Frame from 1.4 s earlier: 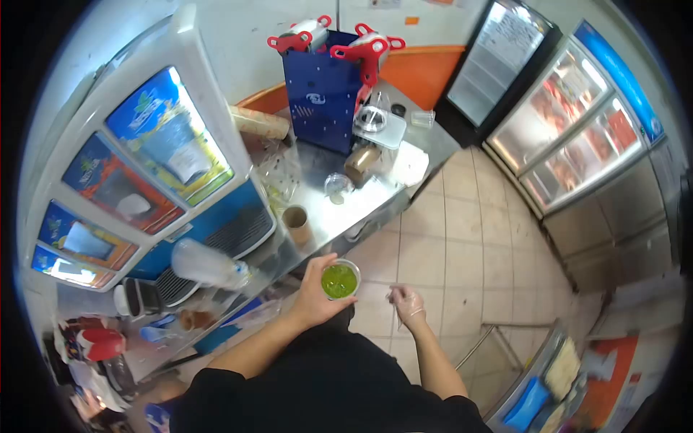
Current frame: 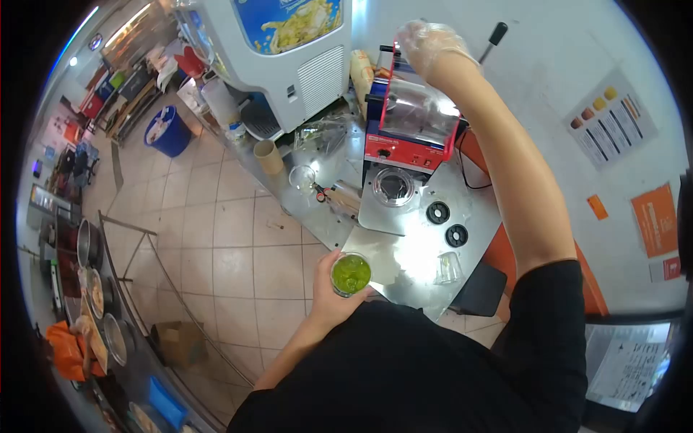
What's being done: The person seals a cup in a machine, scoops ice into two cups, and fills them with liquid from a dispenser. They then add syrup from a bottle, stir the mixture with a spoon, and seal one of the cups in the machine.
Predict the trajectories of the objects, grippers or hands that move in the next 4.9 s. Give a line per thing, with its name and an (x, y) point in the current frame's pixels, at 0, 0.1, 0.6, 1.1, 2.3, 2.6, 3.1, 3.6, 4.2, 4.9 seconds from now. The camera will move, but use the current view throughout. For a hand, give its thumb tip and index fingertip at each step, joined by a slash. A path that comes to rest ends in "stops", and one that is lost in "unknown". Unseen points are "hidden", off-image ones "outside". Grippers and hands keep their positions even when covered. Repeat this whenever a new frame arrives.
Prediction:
clear plastic cup of green drink: (351, 274) (347, 275) (339, 230) (394, 188) (394, 187) (397, 187) hidden hidden hidden hidden
silver sliding tray of the cup sealer: (389, 202) (389, 202) (389, 202) (389, 202) (389, 202) (388, 203) (394, 183) (395, 176) (406, 173) (406, 173)
left hand: (366, 286)/(333, 250) (363, 285)/(327, 249) (347, 241)/(328, 194) (392, 194)/(385, 153) (372, 236)/(366, 230) (378, 230)/(381, 228) (385, 194)/(385, 192) (388, 179)/(386, 176) (404, 157)/(401, 135) (449, 88)/(442, 85)
right hand: (408, 58)/(407, 44) (403, 90)/(405, 66) (414, 60)/(414, 57) (410, 82)/(418, 74) (419, 90)/(423, 88) (395, 100)/(406, 78) (405, 99)/(412, 83) (405, 83)/(410, 77) (401, 88)/(412, 90) (505, 93)/(498, 88)

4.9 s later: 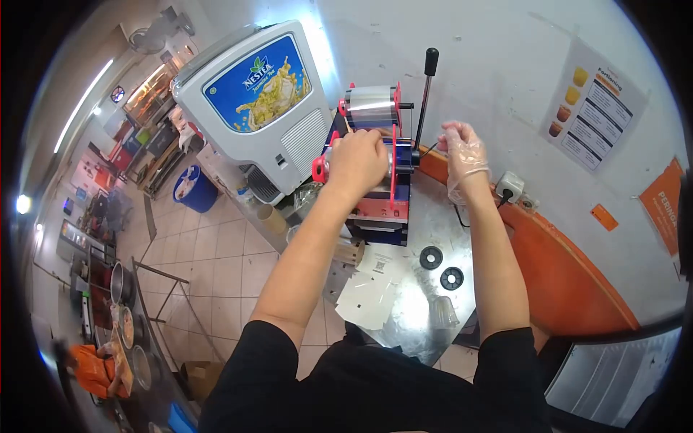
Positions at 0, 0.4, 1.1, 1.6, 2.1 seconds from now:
metal sealer lever with black grip: (427, 92) (427, 92) (429, 106) (424, 154) (413, 223)
left hand: (381, 141)/(378, 139) (382, 117)/(375, 101) (384, 109)/(376, 98) unknown
right hand: (448, 125)/(442, 122) (446, 98)/(448, 95) (427, 61)/(426, 71) unknown

